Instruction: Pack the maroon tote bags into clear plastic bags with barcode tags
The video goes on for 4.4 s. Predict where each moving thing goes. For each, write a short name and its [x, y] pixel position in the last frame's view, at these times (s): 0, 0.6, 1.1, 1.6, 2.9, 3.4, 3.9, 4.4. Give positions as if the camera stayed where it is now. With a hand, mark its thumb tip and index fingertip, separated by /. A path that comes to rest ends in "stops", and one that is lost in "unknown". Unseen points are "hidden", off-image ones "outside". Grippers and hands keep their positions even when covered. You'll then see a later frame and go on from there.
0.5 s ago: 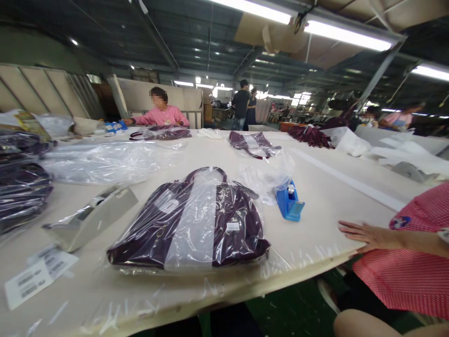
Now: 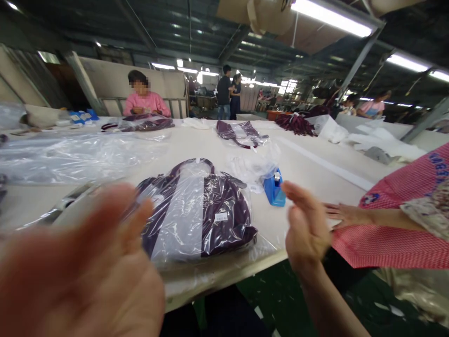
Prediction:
maroon tote bag in clear plastic wrap: [188, 213] [189, 199] [198, 200] [203, 199] [201, 202] [196, 205] [192, 208] [185, 212]
right hand: [285, 214]/[277, 203] [241, 228]/[236, 226] [235, 239]/[228, 236] [230, 238]/[220, 233] [223, 240]/[221, 239] [219, 244]/[218, 253] [226, 242]/[224, 246] [221, 249]/[217, 246]

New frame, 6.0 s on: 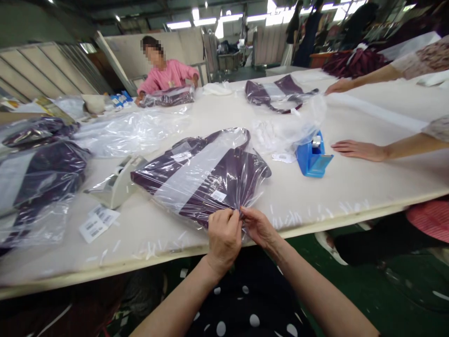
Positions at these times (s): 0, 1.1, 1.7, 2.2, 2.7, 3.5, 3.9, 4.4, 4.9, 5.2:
maroon tote bag in clear plastic wrap: [201, 178] [199, 179] [192, 177] [194, 178] [200, 173] [197, 175] [196, 176] [203, 172] [206, 170] [207, 170]
left hand: [239, 220]/[241, 213] [235, 238]/[236, 225] [229, 233]/[236, 221] [223, 226]/[225, 210] [228, 228]/[236, 217] [228, 235]/[236, 225] [225, 229]/[233, 218] [228, 224]/[232, 210] [232, 222]/[235, 208] [233, 220]/[236, 206]

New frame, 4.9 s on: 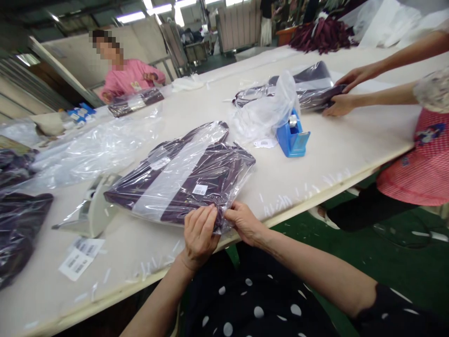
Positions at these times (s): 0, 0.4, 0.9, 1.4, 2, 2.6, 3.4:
maroon tote bag in clear plastic wrap: [181, 176] [184, 174] [185, 175] [176, 178] [173, 184] [177, 186] [176, 181]
left hand: [220, 223]/[219, 209] [222, 220]/[221, 206] [223, 220]/[223, 206] [219, 225]/[220, 209] [220, 227]/[224, 213] [220, 230]/[224, 218] [220, 226]/[226, 215]
right hand: [218, 213]/[216, 207] [218, 206]/[220, 206] [223, 211]/[225, 207] [227, 214]/[228, 209] [224, 206]/[228, 211] [219, 209]/[225, 213] [220, 206]/[225, 213]

